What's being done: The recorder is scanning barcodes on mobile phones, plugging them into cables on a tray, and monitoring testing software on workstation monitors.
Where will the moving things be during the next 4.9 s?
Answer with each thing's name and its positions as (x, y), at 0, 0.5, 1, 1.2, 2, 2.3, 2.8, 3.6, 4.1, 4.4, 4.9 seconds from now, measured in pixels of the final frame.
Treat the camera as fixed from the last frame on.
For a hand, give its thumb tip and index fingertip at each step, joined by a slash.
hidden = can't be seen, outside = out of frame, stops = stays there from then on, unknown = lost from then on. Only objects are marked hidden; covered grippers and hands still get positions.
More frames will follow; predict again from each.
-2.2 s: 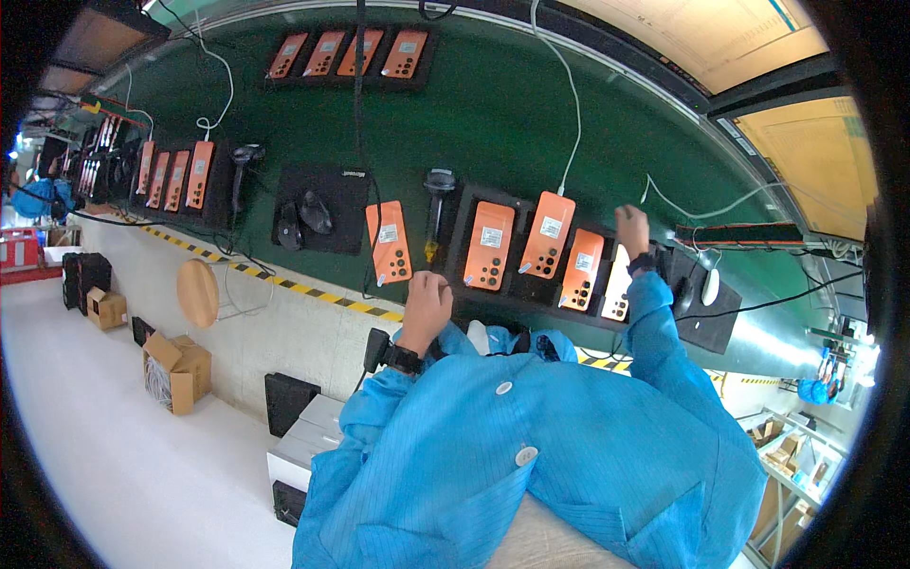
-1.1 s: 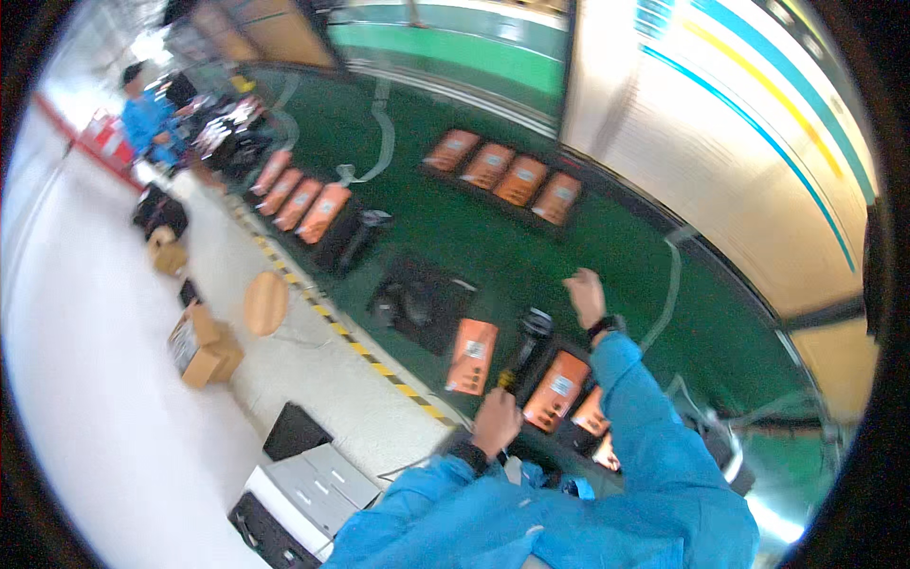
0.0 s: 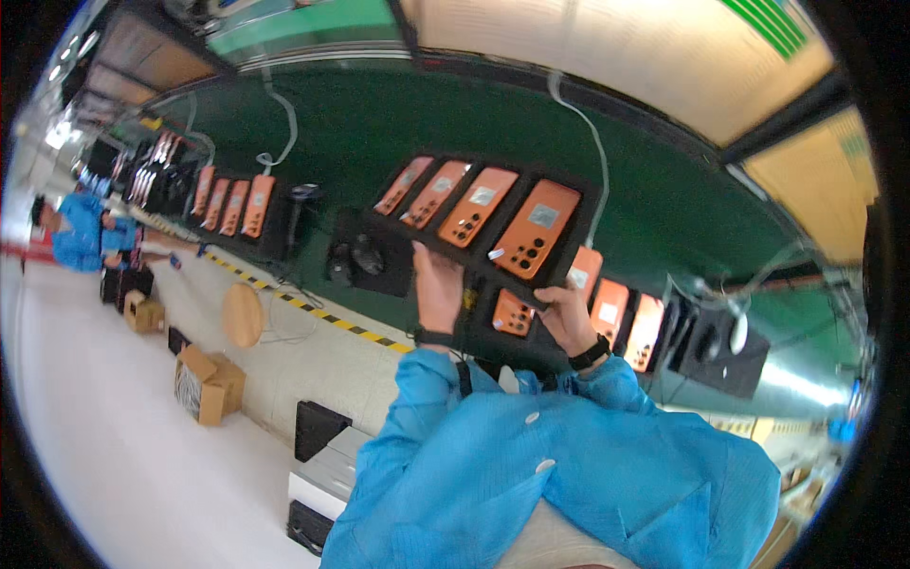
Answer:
black foam tray of phones: (469, 211) (589, 321) (594, 332) (589, 329) (583, 317) stops
orange phone: (535, 228) (659, 353) (658, 344) stops
orange phone: (402, 186) (502, 281) (521, 313) (519, 296) stops
white USB cable: (586, 121) (586, 121) (586, 121) (586, 121) (533, 134) (521, 130) stops
black barcode scanner: (680, 313) (680, 313) (680, 313) (680, 313) (680, 313) (680, 313) (688, 306) (692, 308) (693, 327) (681, 360) (668, 353)
left hand: (419, 251)/(441, 235) (448, 322)/(457, 303) (475, 330)/(459, 315) (485, 319)/(465, 307) (486, 319)/(471, 309) (486, 314)/(470, 305) (556, 304)/(553, 289) (646, 338)/(654, 289) (647, 332)/(653, 289) (649, 332)/(653, 288) (645, 325)/(653, 288)
right hand: (544, 289)/(546, 261) (653, 408)/(652, 377) (640, 326)/(646, 309) (595, 255)/(604, 248) (568, 268)/(575, 268) (561, 262)/(568, 268) (685, 315)/(695, 316) (712, 282)/(724, 277) (679, 338)/(676, 340) (672, 377)/(669, 380) (658, 372)/(654, 373)

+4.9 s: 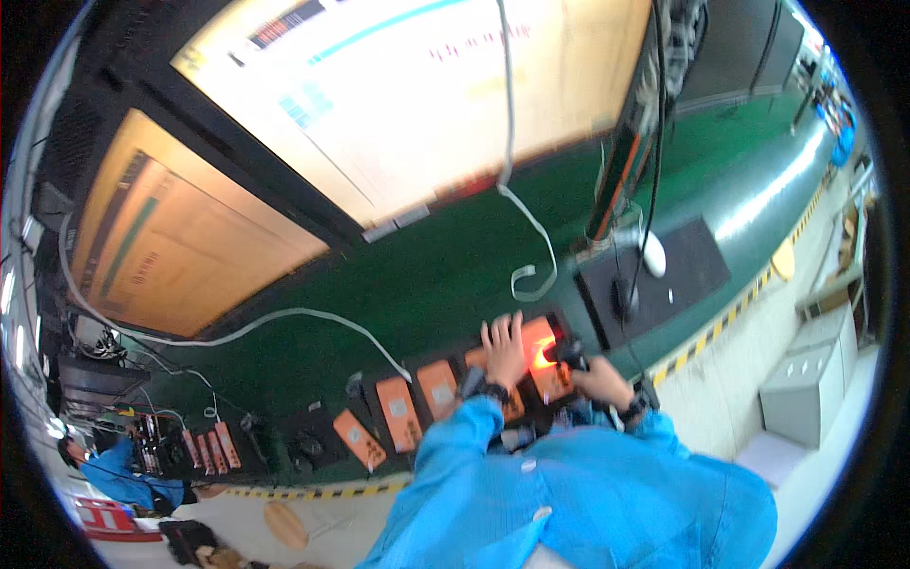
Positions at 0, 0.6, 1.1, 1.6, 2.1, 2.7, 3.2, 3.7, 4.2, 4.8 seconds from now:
white USB cable: (291, 312) (291, 312) (291, 312) (291, 312) (291, 312) (291, 312) (291, 312) (291, 312) (291, 312) (319, 312)
white USB cable: (529, 216) (529, 216) (536, 220) (629, 306) (553, 333) (546, 253) stops
black barcode scanner: (569, 354) (575, 293) (563, 294) stops
black barcode scanner: (357, 390) (357, 390) (357, 390) (357, 390) (357, 390) (357, 390) (364, 387) (371, 435) (372, 421) (359, 383)
left hand: (540, 345)/(517, 313) (548, 355)/(531, 330) (549, 343)/(534, 326) (548, 344)/(533, 329) (555, 349)/(534, 329) (417, 418)/(411, 414) (378, 391)/(376, 390) (389, 441)/(393, 450) (387, 427)/(393, 435) (385, 386)/(367, 377)
right hand: (572, 377)/(575, 378) (574, 312)/(580, 302) (524, 301)/(519, 283) (544, 320)/(544, 321) (548, 338)/(550, 333) (458, 365)/(459, 348) (404, 387)/(409, 374) (410, 398)/(414, 379) (408, 398)/(410, 375) (420, 411)/(427, 398)

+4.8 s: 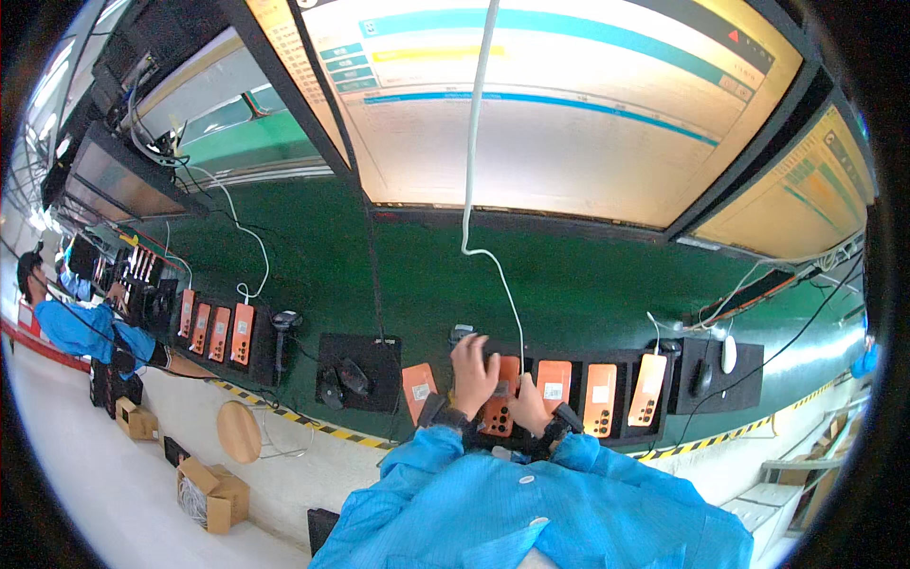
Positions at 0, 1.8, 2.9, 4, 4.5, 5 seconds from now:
orange phone: (499, 395) (504, 383) hidden (460, 374) stops
white USB cable: (486, 253) (529, 240) hidden (531, 267) stops
black barcode scanner: (283, 331) (283, 331) hidden (316, 326) (249, 345) (241, 345)
white USB cable: (249, 232) (249, 232) (273, 278) (221, 272) stops
orange phone: (242, 333) (242, 333) (251, 328) (211, 328) stops
left hand: (494, 358)/(481, 341) (435, 466)/(431, 462) (264, 483)/(270, 481) (235, 325)/(228, 294) stops
right hand: (505, 395)/(517, 386) (520, 336)/(520, 326) (270, 285)/(285, 279) (308, 338)/(325, 340) (243, 361)/(255, 348) (234, 358)/(244, 352)

